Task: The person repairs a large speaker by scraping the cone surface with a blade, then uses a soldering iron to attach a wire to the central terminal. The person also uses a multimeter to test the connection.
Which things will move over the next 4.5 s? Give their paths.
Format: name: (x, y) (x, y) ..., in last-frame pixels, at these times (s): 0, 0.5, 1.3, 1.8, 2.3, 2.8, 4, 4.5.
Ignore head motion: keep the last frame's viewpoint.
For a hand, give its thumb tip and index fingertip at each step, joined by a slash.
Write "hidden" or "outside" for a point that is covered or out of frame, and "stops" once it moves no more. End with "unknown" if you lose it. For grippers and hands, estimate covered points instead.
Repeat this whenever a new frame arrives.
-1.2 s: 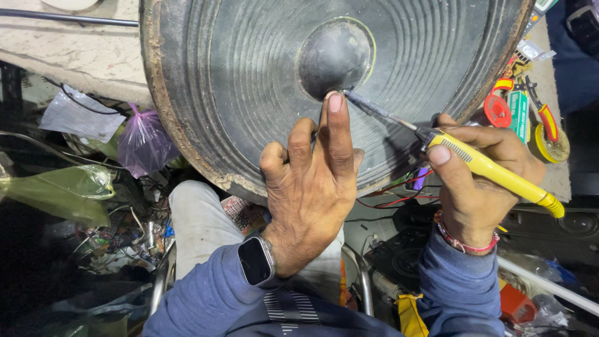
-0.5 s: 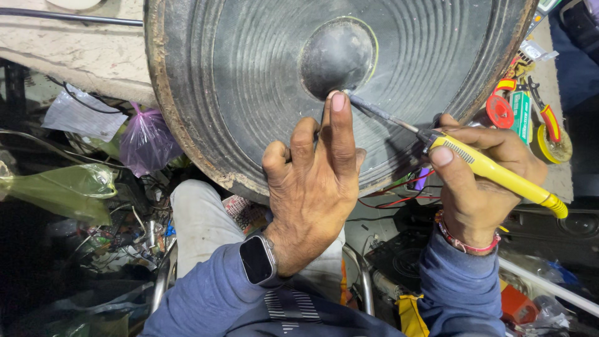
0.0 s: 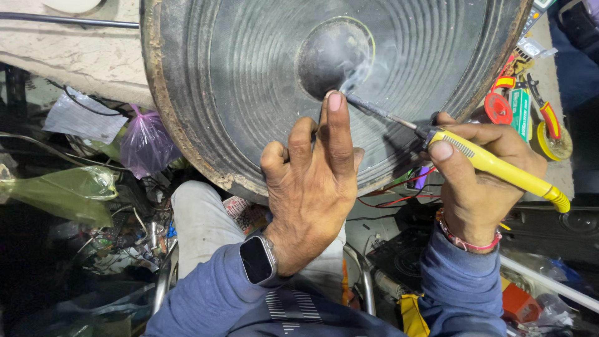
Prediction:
right hand: (440, 140)/(453, 131) (448, 136)/(456, 130) (446, 138)/(456, 128) (454, 138)/(460, 128) (446, 142)/(454, 131) (447, 139)/(455, 129) (445, 140)/(453, 129) (450, 136)/(457, 124)

